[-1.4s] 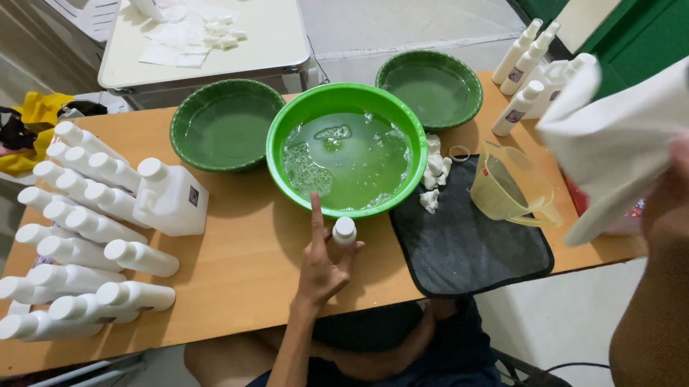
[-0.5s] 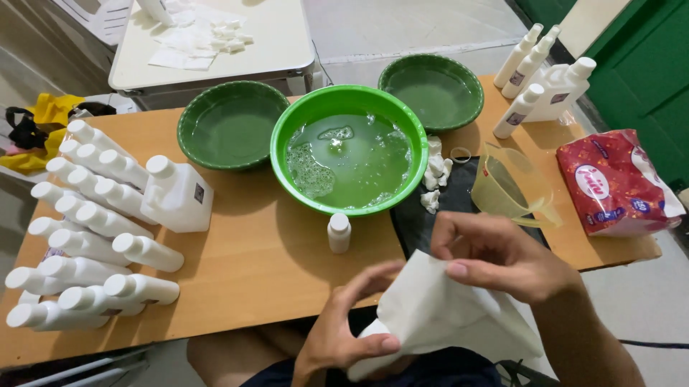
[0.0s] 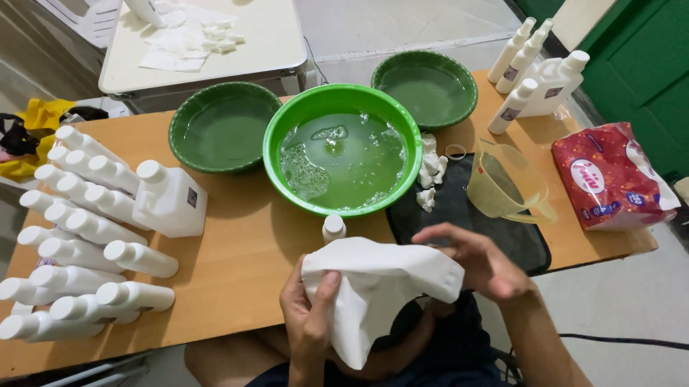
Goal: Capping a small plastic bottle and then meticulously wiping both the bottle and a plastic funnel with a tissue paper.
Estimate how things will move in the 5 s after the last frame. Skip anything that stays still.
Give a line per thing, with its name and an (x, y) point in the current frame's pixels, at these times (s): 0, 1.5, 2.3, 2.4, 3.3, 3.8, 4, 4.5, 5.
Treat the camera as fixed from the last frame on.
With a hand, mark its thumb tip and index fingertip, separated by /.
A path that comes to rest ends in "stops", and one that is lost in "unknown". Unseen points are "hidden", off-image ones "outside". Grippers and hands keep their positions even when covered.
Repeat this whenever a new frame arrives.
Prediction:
white tissue sheet: (371, 285) (370, 279) (376, 257) (373, 254) (399, 279) (413, 289) (401, 278) (399, 264) (461, 195)
left hand: (337, 279)/(340, 270) (297, 297)/(307, 259) (367, 260)/(365, 257) (362, 260)/(359, 257) (358, 270)/(380, 275) (372, 290)/(388, 288) (365, 286)/(378, 302) (383, 278)/(385, 279) (345, 235)/(290, 208)
right hand: (499, 289)/(416, 239) (420, 256)/(412, 218) (403, 255)/(399, 233) (408, 246)/(408, 240) (411, 276)/(414, 260) (443, 272)/(425, 282) (463, 276)/(404, 231) (398, 277)/(409, 258) (459, 199)/(460, 184)

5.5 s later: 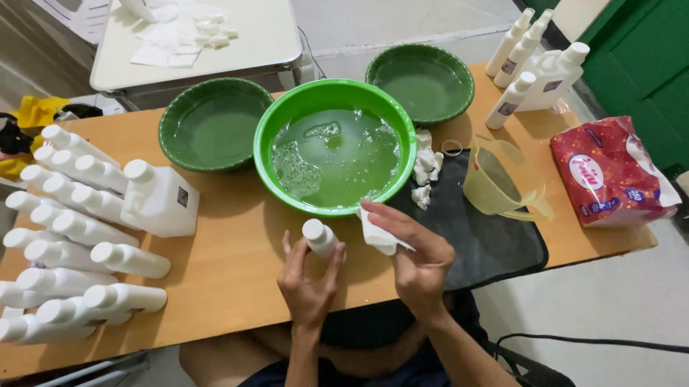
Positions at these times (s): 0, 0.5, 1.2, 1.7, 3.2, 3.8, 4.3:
small white capped plastic bottle: (320, 239) (359, 294) (333, 293) (322, 303) (323, 262) (330, 271) (336, 281)
white tissue sheet: (380, 231) (382, 260) (400, 308) (409, 251) (362, 291) (367, 277) (396, 258)
left hand: (345, 248)/(323, 236) (375, 298)/(372, 268) (372, 292)/(339, 243) (371, 307)/(354, 256) (319, 300)/(336, 212) (303, 298)/(337, 224) (340, 302)/(340, 232)
right hand: (382, 237)/(368, 221) (397, 259)/(373, 251) (417, 295)/(396, 288) (420, 275)/(402, 246) (371, 286)/(358, 260) (332, 304)/(349, 254) (386, 281)/(390, 240)

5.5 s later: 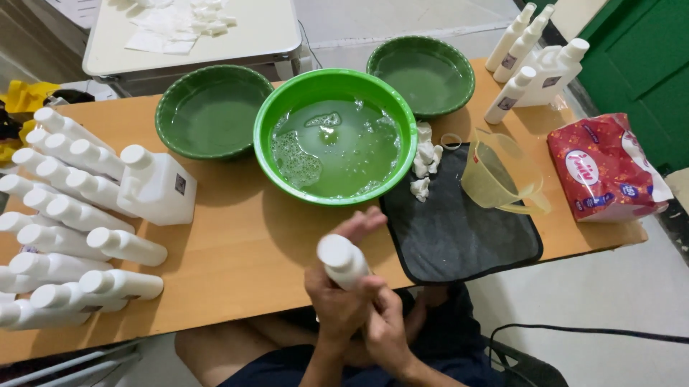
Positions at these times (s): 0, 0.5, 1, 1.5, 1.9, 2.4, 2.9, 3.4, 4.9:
small white capped plastic bottle: (344, 263) (337, 271) (326, 284) (337, 274) (337, 273) (333, 273) (362, 273) (366, 276) (360, 272)
white tissue sheet: hidden (376, 286) (375, 273) (374, 294) (372, 294) (389, 273) (413, 261) (408, 259) hidden
left hand: (382, 288)/(361, 224) (381, 279)/(345, 244) (366, 297)/(334, 252) (374, 284)/(344, 244) (371, 282)/(344, 244) (373, 281)/(342, 242) (397, 266)/(379, 257) (394, 266)/(381, 263) (402, 268)/(371, 247)
right hand: (361, 294)/(358, 276) (385, 273)/(369, 256) (380, 274)/(375, 267) (369, 280)/(360, 276) (372, 285)/(364, 282) (396, 267)/(401, 248) (419, 254)/(422, 247) (409, 257)/(421, 227) (377, 276)/(362, 268)

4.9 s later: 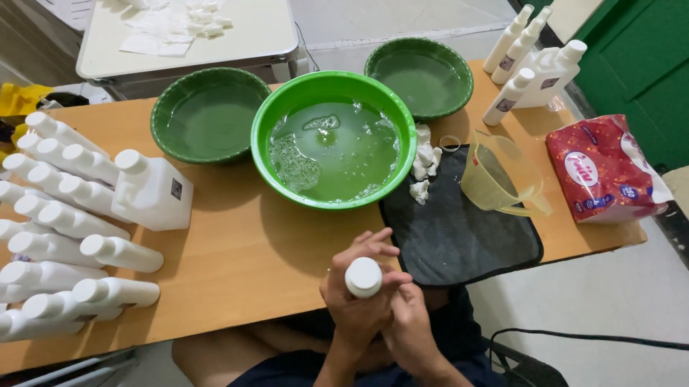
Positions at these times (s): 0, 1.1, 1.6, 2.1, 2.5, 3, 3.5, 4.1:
small white capped plastic bottle: (363, 279) (377, 266) (361, 258) (349, 281) (322, 254) (342, 275) (374, 281) (296, 266)
white tissue sheet: hidden (372, 275) (378, 279) (395, 261) (410, 245) (363, 288) (384, 262) (405, 235)
left hand: (405, 274)/(373, 253) (361, 297)/(366, 212) (351, 275)/(355, 204) (382, 269)/(362, 235) (358, 265)/(334, 213) (340, 310)/(332, 193) (421, 277)/(422, 236) (333, 240)/(312, 202)
right hand: (379, 281)/(363, 273) (380, 279)/(385, 243) (372, 288)/(379, 254) (378, 281)/(363, 278) (419, 264)/(406, 238) (362, 299)/(363, 259) (381, 329)/(365, 308) (387, 241)/(389, 238)

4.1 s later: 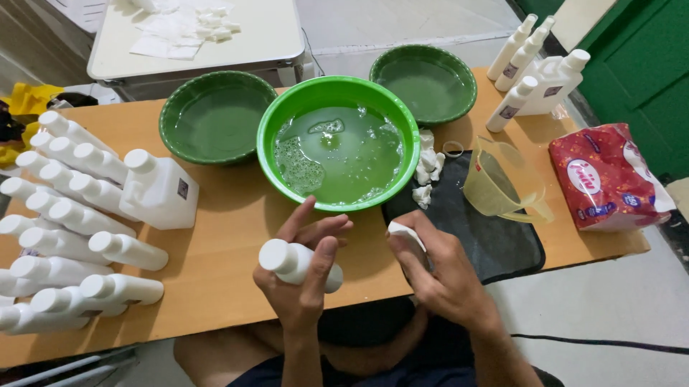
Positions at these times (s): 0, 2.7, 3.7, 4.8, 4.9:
small white capped plastic bottle: (299, 264) (333, 277) (344, 244) (328, 263) (348, 266)
white tissue sheet: (407, 238) (371, 270) (373, 260) (406, 252) (411, 245)
left hand: (336, 240)/(316, 203) (374, 262)/(367, 261) (353, 268)/(359, 189) (375, 262)/(360, 237) (400, 273)/(378, 240)
right hand: (389, 243)/(392, 240) (422, 322)/(433, 280) (383, 278)/(370, 254) (403, 260)/(404, 246) (408, 243)/(417, 243)

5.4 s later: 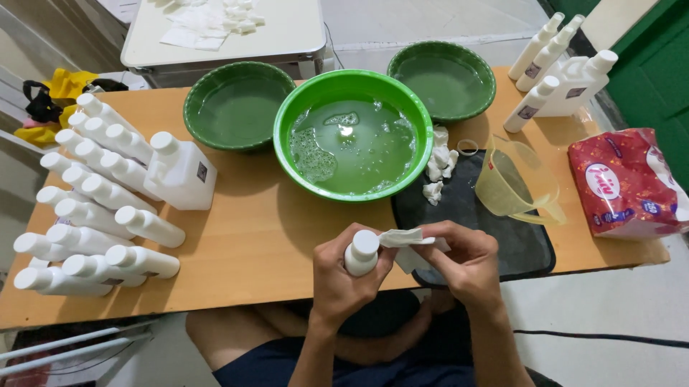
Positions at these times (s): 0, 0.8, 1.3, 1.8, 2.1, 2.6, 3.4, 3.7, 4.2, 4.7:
small white capped plastic bottle: (362, 254) (347, 239) (362, 216) (322, 246) (334, 250) (348, 248) (390, 281) (344, 255) (346, 250) (351, 243)
white tissue sheet: (409, 246) (441, 214) (377, 253) (375, 253) (404, 199) (400, 182) (416, 224) (444, 203) (417, 238) (444, 240)
left hand: (396, 249)/(384, 245) (396, 239)/(377, 203) (331, 222)/(365, 166) (352, 239)/(334, 198) (355, 241)/(351, 225) (380, 252)/(369, 245) (422, 286)/(408, 270) (378, 268)/(383, 244) (374, 251)/(378, 203) (376, 245)/(387, 209)
right hand: (416, 243)/(415, 238) (429, 219)/(442, 180) (384, 253)/(367, 228) (381, 243)/(357, 234) (408, 216)/(405, 193) (387, 201)/(369, 194) (410, 222)/(411, 205) (429, 193)/(428, 181) (398, 234)/(394, 223) (374, 268)/(374, 235)

